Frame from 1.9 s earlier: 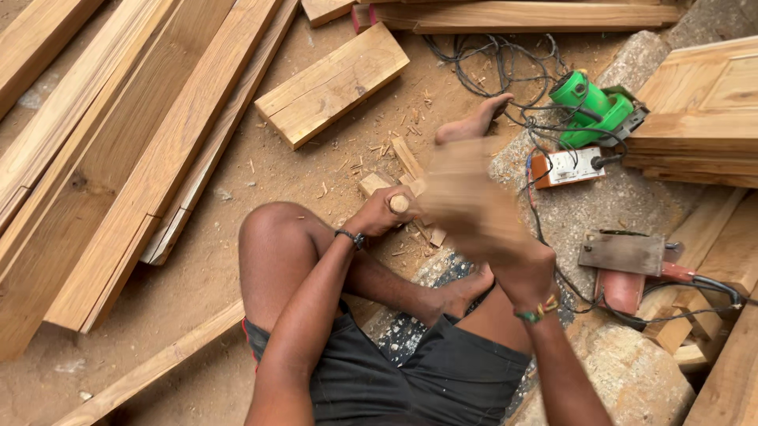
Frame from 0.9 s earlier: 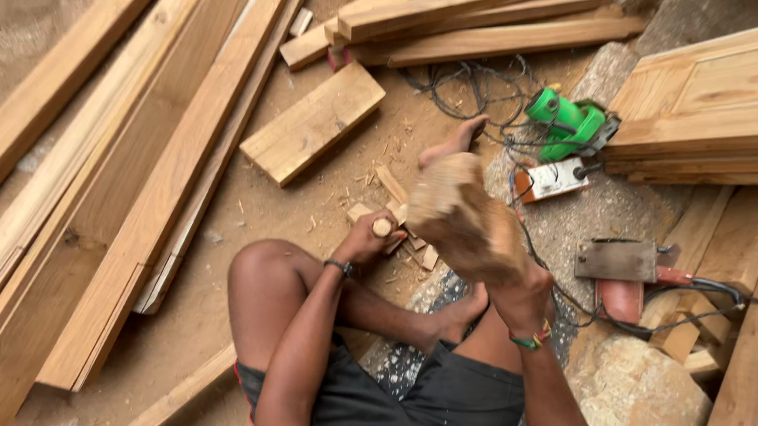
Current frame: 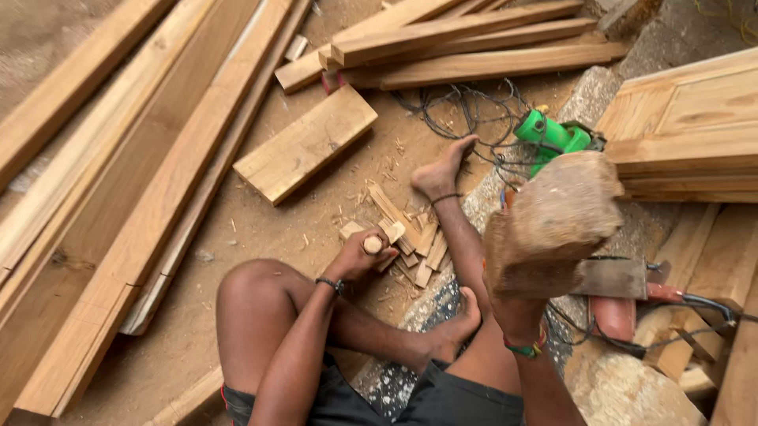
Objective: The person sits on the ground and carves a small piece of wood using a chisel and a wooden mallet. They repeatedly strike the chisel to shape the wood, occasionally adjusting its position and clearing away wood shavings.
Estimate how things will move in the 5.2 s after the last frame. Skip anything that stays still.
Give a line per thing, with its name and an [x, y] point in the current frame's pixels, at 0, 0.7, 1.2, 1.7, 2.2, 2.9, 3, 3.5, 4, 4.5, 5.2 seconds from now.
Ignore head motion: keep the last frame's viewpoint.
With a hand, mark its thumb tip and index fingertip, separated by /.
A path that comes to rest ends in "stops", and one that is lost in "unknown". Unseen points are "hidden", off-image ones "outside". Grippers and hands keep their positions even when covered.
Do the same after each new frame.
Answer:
wooden mallet: [547, 227] [427, 248] [507, 251] [513, 228] [506, 215] stops
wooden-handled chisel: [373, 245] [362, 234] [353, 226] [338, 228] [323, 209] [333, 219] [363, 237] [431, 274] [437, 286] [430, 284] [444, 278]
long narrow wooden beam: [195, 396] [195, 396] [195, 396] [195, 396] [195, 396] [195, 396] [195, 396] [195, 396] [351, 251] [335, 243] [351, 244]
left hand: [395, 256]/[382, 252] [380, 242]/[378, 225] [370, 225]/[360, 225] [358, 224]/[344, 227] [345, 206]/[333, 210] [363, 215]/[351, 218] [394, 246]/[382, 241] [160, 299]/[139, 280] [223, 382]/[201, 342] [225, 355]/[201, 333] [218, 372]/[209, 362]
right hand: [475, 274]/[496, 256] [471, 272]/[480, 259] [478, 300]/[482, 308] [490, 248]/[488, 256] [453, 211]/[458, 193] [394, 260]/[416, 228] [376, 283]/[397, 245] [410, 297]/[403, 299] [422, 305]/[416, 304] [413, 304]/[409, 304] [425, 297]/[418, 297]

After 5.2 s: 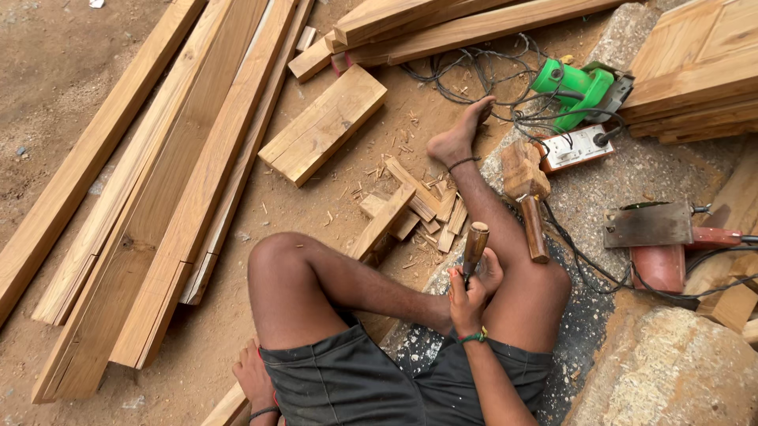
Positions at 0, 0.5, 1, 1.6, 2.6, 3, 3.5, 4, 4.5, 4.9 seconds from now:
wooden mallet: [526, 185] [526, 185] [526, 185] [527, 173] [530, 180] [530, 179] [534, 164] [607, 170] [650, 210] [601, 191]
wooden-handled chisel: [474, 251] [469, 244] [433, 200] [413, 202] stops
long narrow wooden beam: [379, 225] [241, 361] stops
left hand: [272, 351]/[264, 342] [247, 301]/[230, 295] [448, 216]/[442, 204] [431, 214]/[421, 207] stops
right hand: [455, 270]/[449, 272] [459, 267]/[449, 262] [419, 252]/[443, 221] [519, 217]/[546, 205] [522, 229]/[550, 224] [525, 227]/[548, 224] [533, 229]/[549, 210] [554, 234]/[581, 222] [578, 238]/[627, 225] [624, 215]/[675, 207]

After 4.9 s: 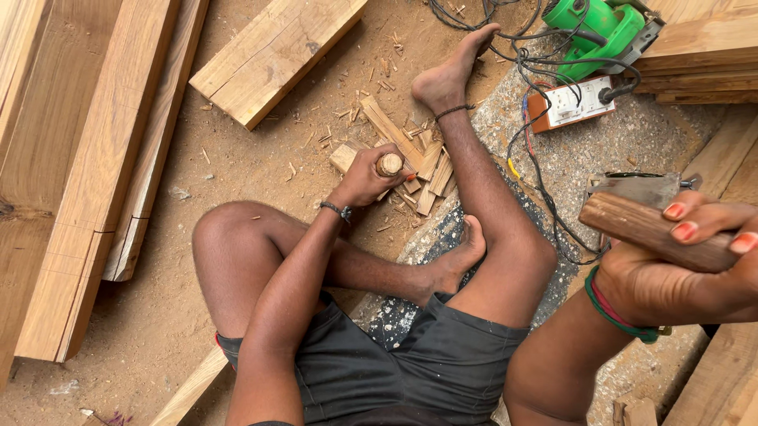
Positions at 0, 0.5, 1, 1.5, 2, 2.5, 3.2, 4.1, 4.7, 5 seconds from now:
wooden mallet: [657, 231] [519, 167] [573, 238] [577, 219] [588, 214] [604, 217] [595, 212] [664, 236] [720, 219] [455, 159]
wooden-handled chisel: [390, 164] [383, 170] [386, 129] [394, 144] [404, 147] [395, 148] [400, 150] [400, 145] [401, 143] [370, 123]
left hand: [412, 179]/[399, 170] [404, 182]/[392, 172] [413, 143]/[394, 139] [419, 158]/[408, 150] [424, 170]/[415, 148] [416, 168]/[402, 160] [422, 167]/[410, 157] [421, 162]/[408, 154] [423, 160]/[410, 152] [417, 154]/[414, 131]
right hand: [660, 244]/[713, 237] [505, 236]/[526, 231] [513, 285]/[526, 287] [513, 274]/[519, 275] [517, 269]/[523, 271] [529, 268]/[534, 268] [524, 265]/[529, 265] [560, 257]/[570, 260] [714, 249]/[713, 247] [485, 209]/[513, 197]

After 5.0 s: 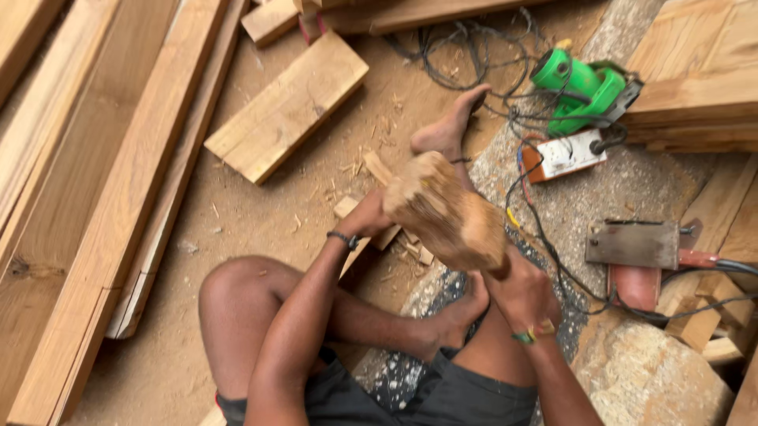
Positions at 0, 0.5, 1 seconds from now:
wooden mallet: [450, 219] [595, 278] [560, 285]
wooden-handled chisel: [373, 188] [318, 155] [420, 253]
left hand: [418, 216]/[415, 194] [352, 152]/[342, 155] [449, 261]/[432, 246]
right hand: [485, 266]/[511, 254] [565, 337]/[581, 343] [560, 298]/[596, 286]

